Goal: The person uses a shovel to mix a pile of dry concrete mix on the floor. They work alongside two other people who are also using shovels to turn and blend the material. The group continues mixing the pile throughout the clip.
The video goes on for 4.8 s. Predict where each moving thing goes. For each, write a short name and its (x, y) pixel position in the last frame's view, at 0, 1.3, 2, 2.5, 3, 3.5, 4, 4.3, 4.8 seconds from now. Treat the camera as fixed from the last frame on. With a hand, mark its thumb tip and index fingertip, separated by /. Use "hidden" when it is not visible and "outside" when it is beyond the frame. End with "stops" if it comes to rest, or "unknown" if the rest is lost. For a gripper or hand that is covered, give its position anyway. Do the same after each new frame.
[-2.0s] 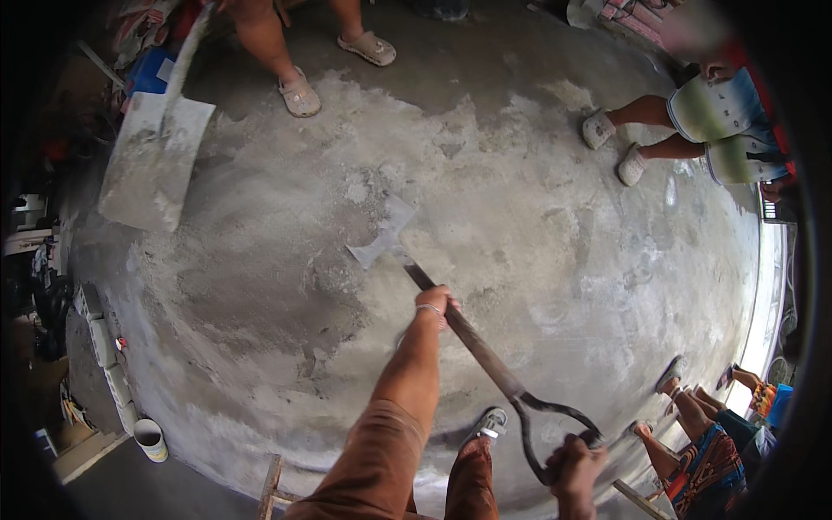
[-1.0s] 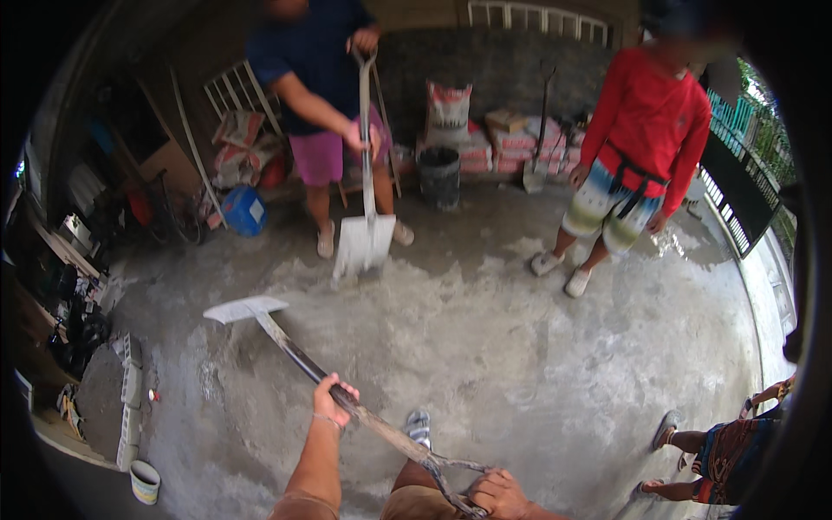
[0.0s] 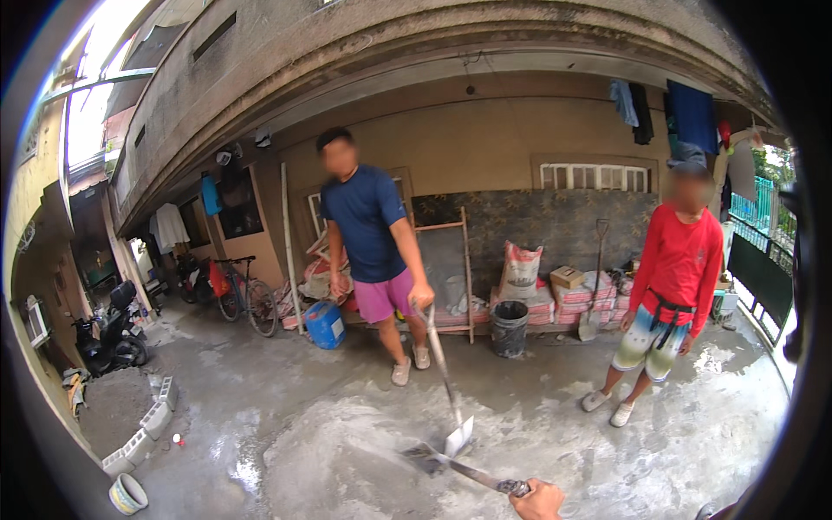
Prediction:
metal shovel with dark D-handle: (471, 473) (480, 473) (490, 485) (493, 484) (506, 486) (489, 469) (486, 473) (484, 474) (472, 472)
right hand: (516, 494)/(525, 492) (505, 489)/(509, 485) (518, 506)/(520, 499) (521, 518)/(524, 510) outside (515, 496)/(516, 490) (505, 499)/(507, 492) (502, 506)/(505, 497) (508, 519)/(517, 512)

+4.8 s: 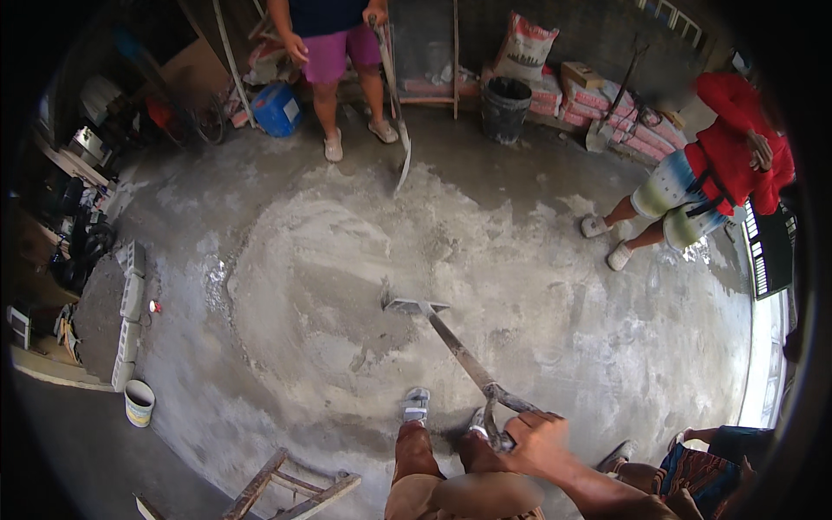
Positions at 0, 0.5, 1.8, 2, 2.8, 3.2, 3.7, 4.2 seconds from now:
metal shovel with dark D-handle: (458, 348) (446, 359) (472, 437) (466, 430) (460, 431) (462, 432) (487, 443) (401, 379)
left hand: (409, 453)/(412, 456) (411, 375)/(412, 382) (477, 422)/(475, 426) (471, 418)/(468, 421) (464, 416)/(461, 422) (463, 422)/(460, 425) (496, 436)/(494, 439) (392, 369)/(390, 371)
right hand: (501, 443)/(514, 433) (502, 492)/(504, 485) outside outside outside outside outside (490, 465)/(488, 470)

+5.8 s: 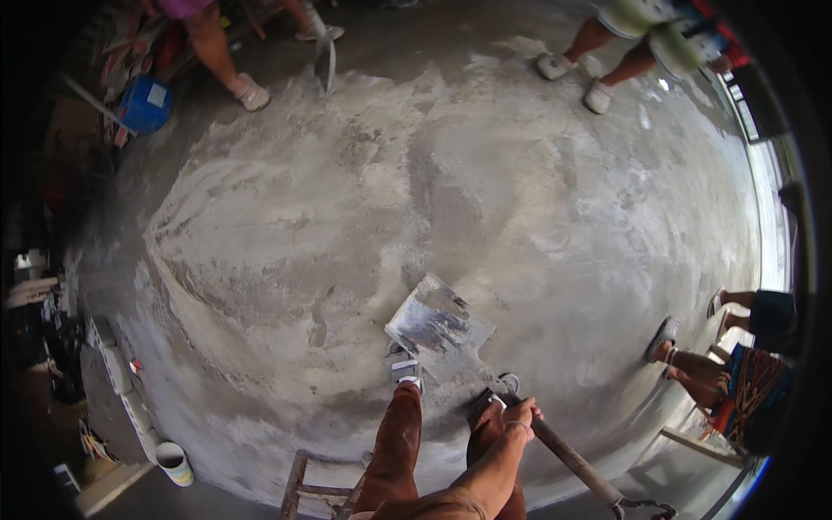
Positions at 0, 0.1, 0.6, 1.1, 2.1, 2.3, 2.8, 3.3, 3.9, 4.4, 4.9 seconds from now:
metal shovel with dark D-handle: (517, 408) (472, 381) (396, 378) (414, 375) (402, 348) (393, 355) (406, 384) (417, 399) (382, 347) (390, 386) (404, 384)
left hand: (533, 396)/(530, 400) (469, 364)/(467, 368) (385, 351)/(384, 355) (430, 378)/(404, 376) (409, 327)/(408, 331) (384, 325)/(383, 329) (420, 382)/(400, 380) (429, 389)/(427, 394) (384, 320)/(383, 324) (402, 375)/(392, 377) (425, 381)/(413, 383)
right hand: (658, 515)/(657, 517) (631, 476)/(629, 481) (527, 471)/(525, 473) (523, 501)/(520, 505) (532, 470)/(533, 470) (500, 464)/(500, 464) (515, 499)/(512, 502) (551, 507)/(553, 505) (489, 467)/(489, 462) (508, 499)/(506, 502) (533, 495)/(535, 491)

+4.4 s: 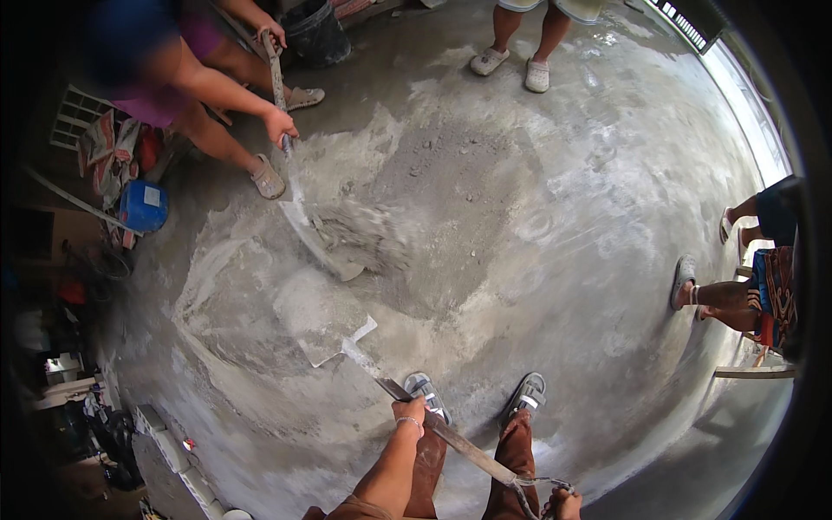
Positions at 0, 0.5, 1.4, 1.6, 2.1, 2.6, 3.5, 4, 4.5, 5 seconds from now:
metal shovel with dark D-handle: (413, 406) (419, 399) (377, 428) (408, 437) (421, 403) (434, 422) (416, 416) (419, 422) (395, 432) (480, 422)
left hand: (422, 394)/(414, 398) (438, 392)/(428, 396) (367, 408)/(367, 410) (404, 420)/(403, 422) (444, 409)/(418, 414) (449, 409)/(444, 412) (418, 405)/(418, 406) (436, 422)/(418, 426) (411, 422)/(405, 423) (490, 408)/(490, 412)
right hand: (557, 489)/(555, 493) (581, 479)/(583, 475) (493, 468)/(494, 465) (550, 475)/(550, 475) (574, 488)/(569, 492) (602, 476)/(604, 473) (554, 457)/(556, 456) (562, 499)/(562, 501) (586, 485)/(586, 485) (620, 499)/(620, 498)

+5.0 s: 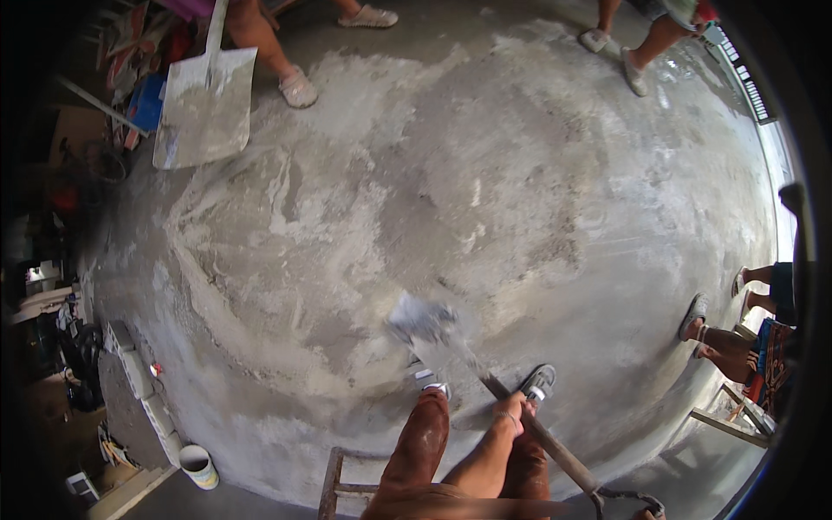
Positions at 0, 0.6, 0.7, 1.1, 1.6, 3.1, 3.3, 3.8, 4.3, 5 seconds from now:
metal shovel with dark D-handle: (514, 406) (417, 383) (416, 392) (432, 384) (457, 417) (445, 362) (442, 407) (560, 407) (403, 395) (463, 408)
left hand: (520, 392)/(519, 396) (428, 373)/(426, 377) (433, 385)/(428, 390) (469, 403)/(439, 398) (472, 407)/(470, 413) (487, 384)/(449, 378) (471, 406)/(450, 403) (578, 396)/(577, 402) (391, 374)/(392, 377) (492, 410)/(471, 411)
right hand: (637, 505)/(637, 504) (547, 494)/(546, 496) (549, 498)/(550, 499) (548, 502)/(546, 503) outside (555, 493)/(550, 495) (593, 492)/(595, 478) (717, 465)/(719, 463) (529, 435)/(530, 434) (592, 489)/(592, 492)

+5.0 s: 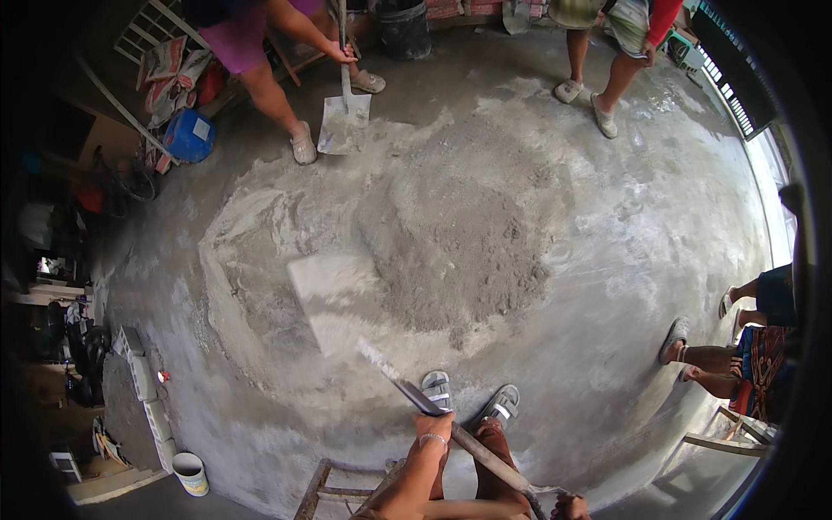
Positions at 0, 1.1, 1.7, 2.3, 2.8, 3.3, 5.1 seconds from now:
metal shovel with dark D-handle: (429, 408) (382, 367) (401, 405) (400, 399) (459, 422) (314, 340) (468, 425)
left hand: (451, 408)/(434, 409) (388, 353)/(386, 356) (413, 397)/(411, 400) (431, 407)/(414, 405) (472, 410)/(470, 415) (325, 324)/(323, 327) (483, 417)/(481, 420)
right hand: (558, 498)/(558, 500) (506, 423)/(501, 427) (543, 474)/(540, 480) (553, 493)/(552, 491) (609, 501)/(610, 501) (400, 407)/(400, 406) (601, 518)/(604, 518)

